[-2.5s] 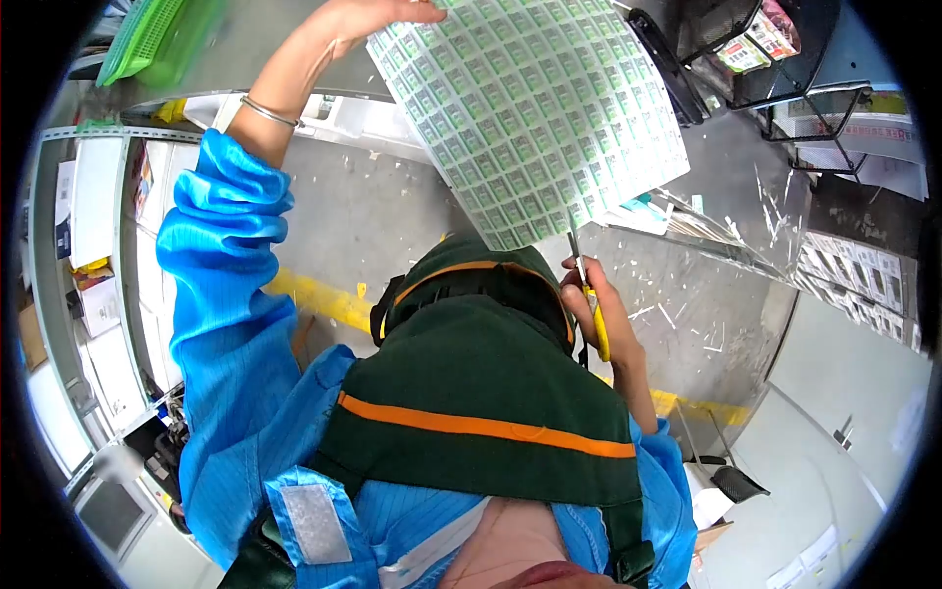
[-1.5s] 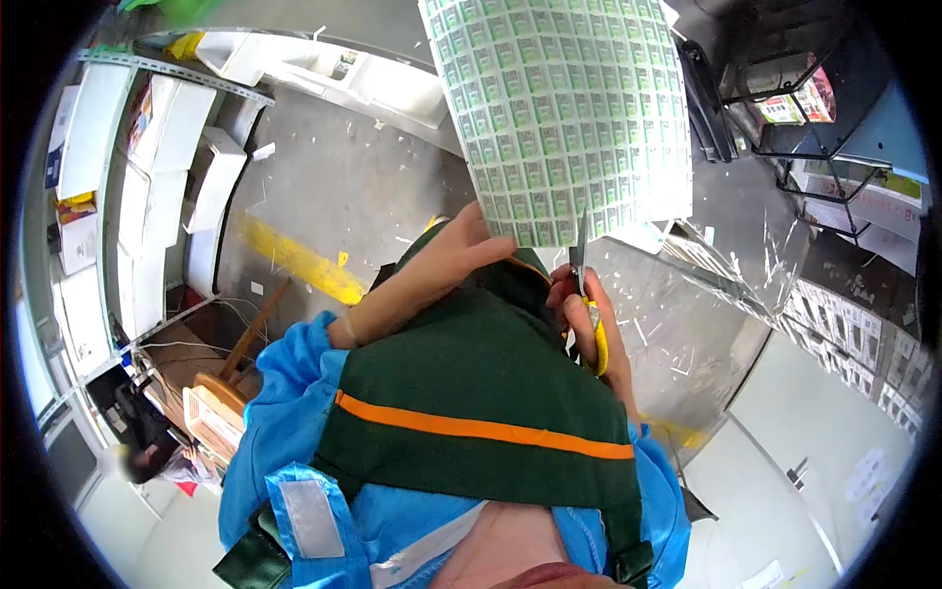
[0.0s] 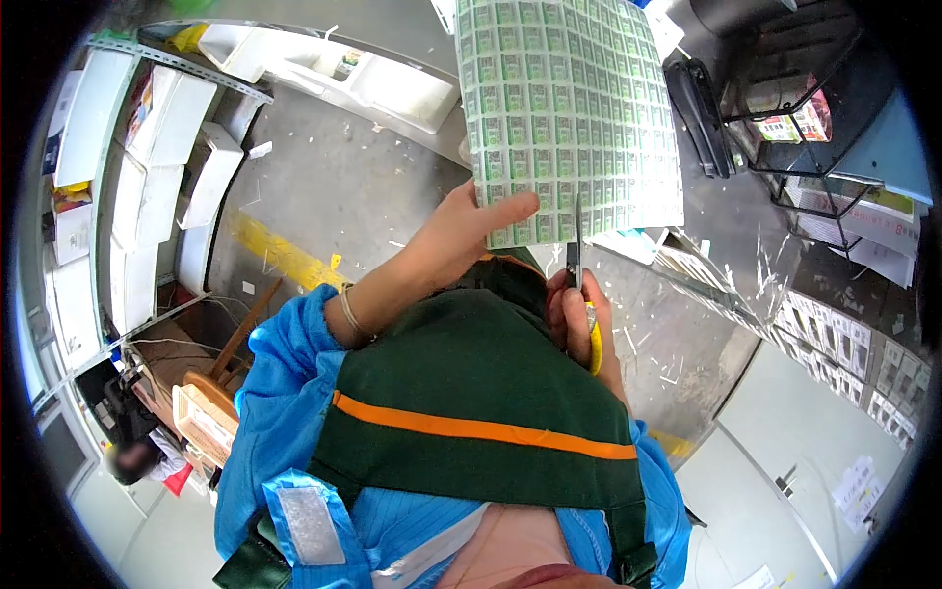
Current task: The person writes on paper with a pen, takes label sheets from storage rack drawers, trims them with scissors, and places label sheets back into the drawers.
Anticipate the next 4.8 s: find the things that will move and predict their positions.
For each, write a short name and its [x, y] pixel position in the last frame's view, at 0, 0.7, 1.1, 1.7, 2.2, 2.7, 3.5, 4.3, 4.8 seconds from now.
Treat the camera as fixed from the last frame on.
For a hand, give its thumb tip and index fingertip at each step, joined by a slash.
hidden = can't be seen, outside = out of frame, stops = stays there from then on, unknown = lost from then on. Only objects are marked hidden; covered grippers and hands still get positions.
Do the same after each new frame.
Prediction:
green printed label sheet: [567, 118] [579, 124] [579, 124] [580, 129] [582, 138] [577, 139] [577, 150] [582, 145] [589, 144]
red and yellow scissors: [580, 283] [582, 280] [583, 280] [581, 279] [583, 272] [618, 353] [623, 312] [590, 267] [596, 253]
left hand: [535, 211]/[538, 188] [546, 215]/[549, 191] [548, 215]/[552, 193] [547, 223]/[552, 201] [544, 236]/[549, 216] [538, 237]/[543, 216] [537, 241]/[540, 226] [553, 258]/[560, 243] [557, 267]/[560, 247]
right hand: [565, 292]/[555, 290] [587, 286]/[557, 278] [589, 286]/[556, 273] [591, 280]/[560, 271] [582, 277]/[558, 266] [610, 371]/[602, 327] [632, 324]/[596, 320] [583, 271]/[580, 253] [585, 261]/[579, 237]

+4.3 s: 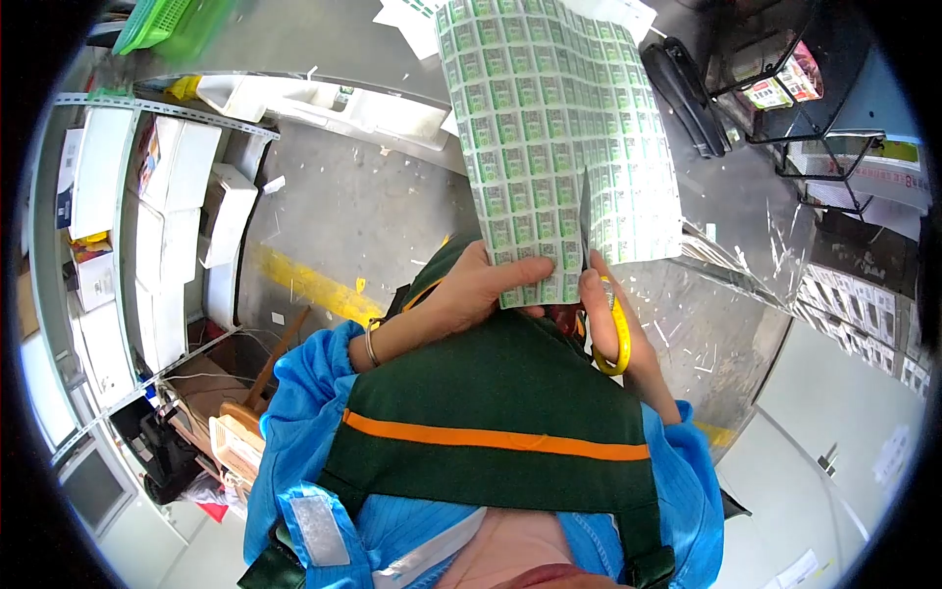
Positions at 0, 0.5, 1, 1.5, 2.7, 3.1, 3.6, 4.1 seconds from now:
green printed label sheet: [559, 147] [568, 145] [578, 147] [583, 137] [584, 131] [583, 127] [586, 122] [601, 137]
red and yellow scissors: [589, 268] [592, 253] [598, 243] [600, 233] [611, 213] [611, 212] [615, 215] [611, 228]
left hand: [543, 265]/[553, 249] [549, 273]/[555, 252] [554, 284]/[559, 260] [555, 287]/[560, 262] [565, 286]/[568, 262] [566, 287]/[568, 258] [557, 291]/[560, 254] [536, 186]/[543, 155]
right hand: [579, 273]/[579, 255] [580, 264]/[576, 239] [589, 254]/[580, 233] [585, 251]/[581, 218] [593, 241]/[590, 201] [592, 235]/[591, 192] [594, 239]/[595, 192] [592, 256]/[590, 212]

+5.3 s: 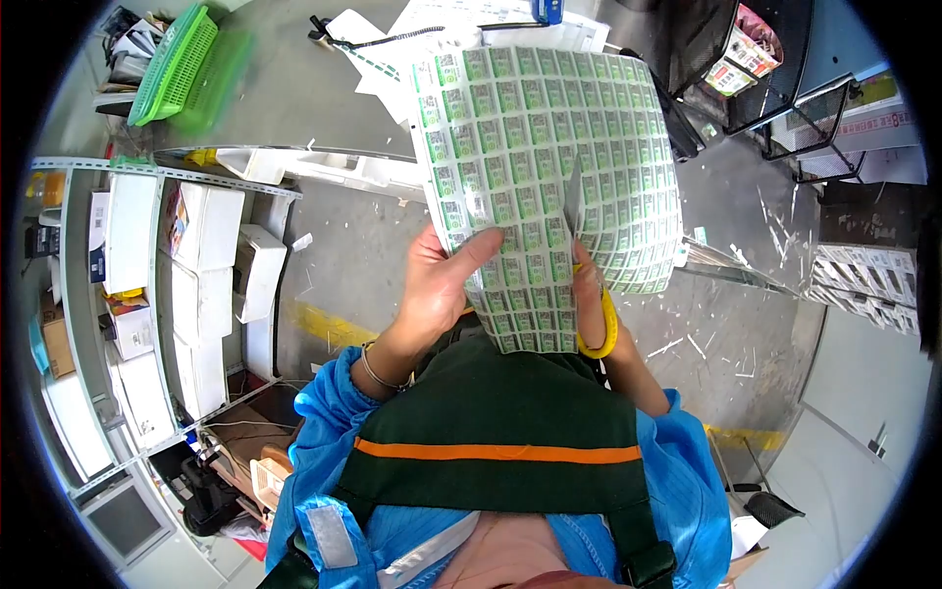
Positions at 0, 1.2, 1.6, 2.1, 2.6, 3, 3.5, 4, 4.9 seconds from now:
green printed label sheet: [548, 184] [535, 177] [532, 178] [531, 202] [533, 198] [530, 195] [527, 191] [529, 190] [517, 183]
red and yellow scissors: [577, 250] [570, 246] [568, 246] [561, 261] [562, 248] [560, 242] [562, 234] [568, 217] [571, 177]
right hand: [570, 270]/[550, 239] [561, 273]/[554, 238] [561, 271]/[549, 239] [558, 275]/[541, 263] [560, 261]/[538, 250] [557, 255]/[541, 237] [556, 247]/[540, 235] [564, 234]/[556, 214] [574, 180]/[557, 170]

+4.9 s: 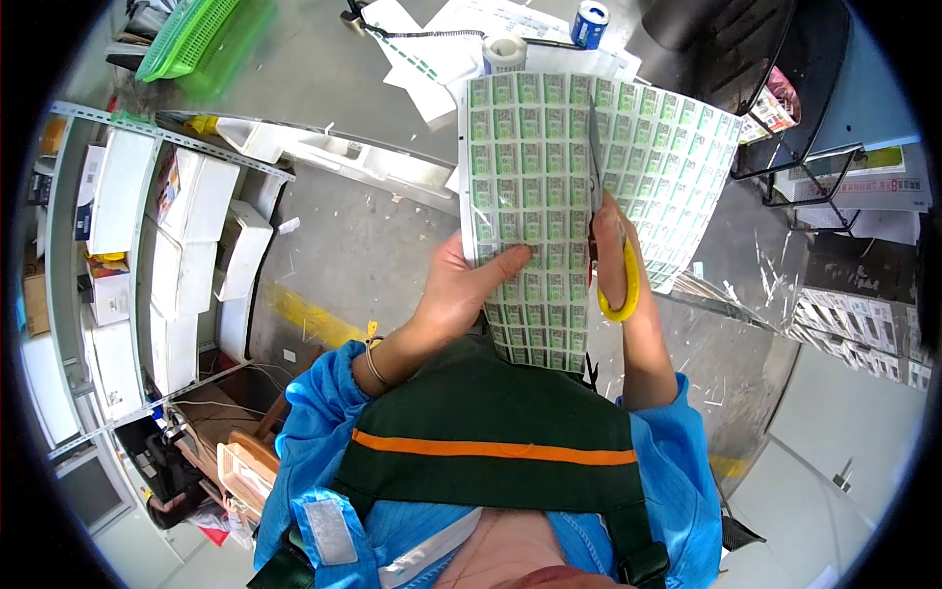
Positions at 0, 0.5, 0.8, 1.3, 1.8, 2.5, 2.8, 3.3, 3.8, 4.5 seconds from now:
green printed label sheet: [553, 203] [541, 173] [541, 131] [507, 105] [469, 120] [447, 127] [442, 124] [434, 123] [390, 109] [380, 108]
green label sheet half: hidden hidden hidden hidden [605, 65] [575, 103] [573, 103] [563, 102] [519, 80] [515, 79]
red and yellow scissors: [598, 203] [597, 163] [598, 118] [576, 78] [581, 108] [588, 95] [583, 87] [580, 73] outside hidden
left hand: [522, 255]/[528, 229] [519, 216]/[521, 188] [527, 154]/[526, 132] [500, 124]/[498, 103] [460, 129]/[458, 103] [438, 134]/[433, 108] [433, 131]/[428, 106] [423, 132]/[416, 106] [386, 120]/[376, 94] [356, 114]/[363, 104]
right hand: [605, 208]/[582, 194] [600, 154]/[569, 175] [603, 94]/[586, 141] [572, 50]/[555, 101] [571, 79]/[552, 120] [565, 69]/[570, 111] [560, 67]/[566, 100] [548, 62]/[557, 82] outside outside

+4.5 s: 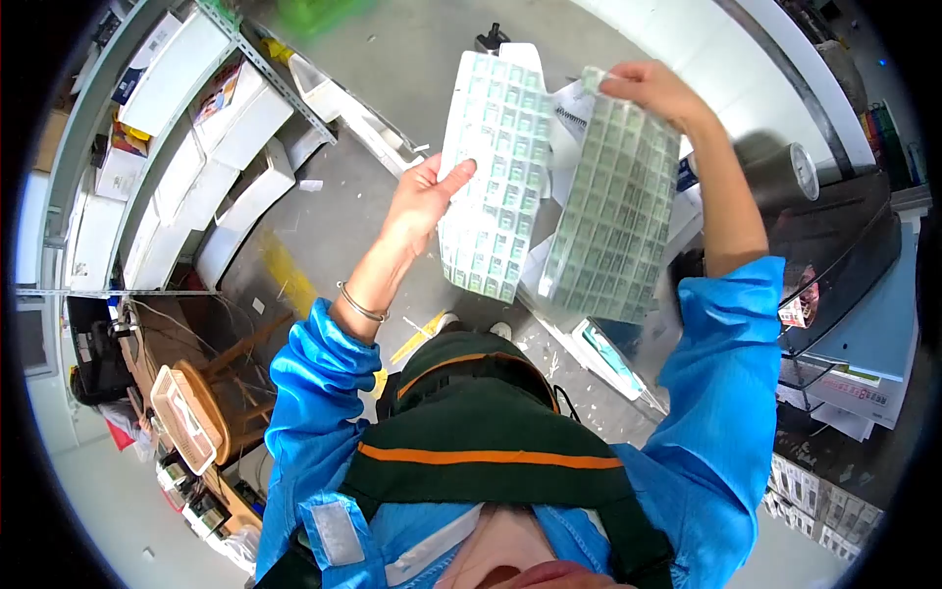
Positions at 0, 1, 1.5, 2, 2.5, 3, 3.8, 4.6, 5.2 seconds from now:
green printed label sheet: [495, 174] [608, 336] outside outside outside hidden hidden hidden hidden
left hand: [472, 169]/[478, 158] [546, 310]/[579, 268] [626, 534]/[658, 520] outside outside outside unknown
right hand: [604, 88]/[602, 87] [654, 442]/[668, 424] outside outside outside outside unknown

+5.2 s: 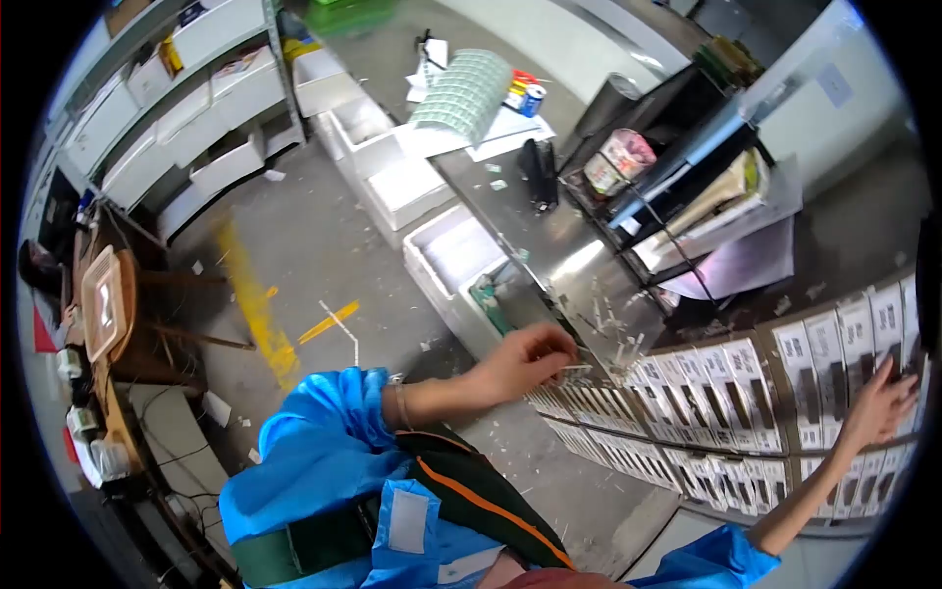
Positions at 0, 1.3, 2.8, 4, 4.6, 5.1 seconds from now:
green label sheet half: [461, 97] [392, 30] [376, 46] stops
black pen: hidden [490, 83] [378, 31] [375, 37] [376, 39] [425, 39]
left hand: [565, 360]/[572, 350] [341, 33]/[342, 33] [344, 39]/[353, 32] [346, 39]/[356, 32] [347, 39]/[356, 32] [334, 38]/[342, 34]
right hand: [887, 369]/[912, 377] [502, 98]/[503, 95] [371, 32]/[377, 30] [368, 41]/[372, 38] [367, 44]/[371, 41] [418, 41]/[419, 46]

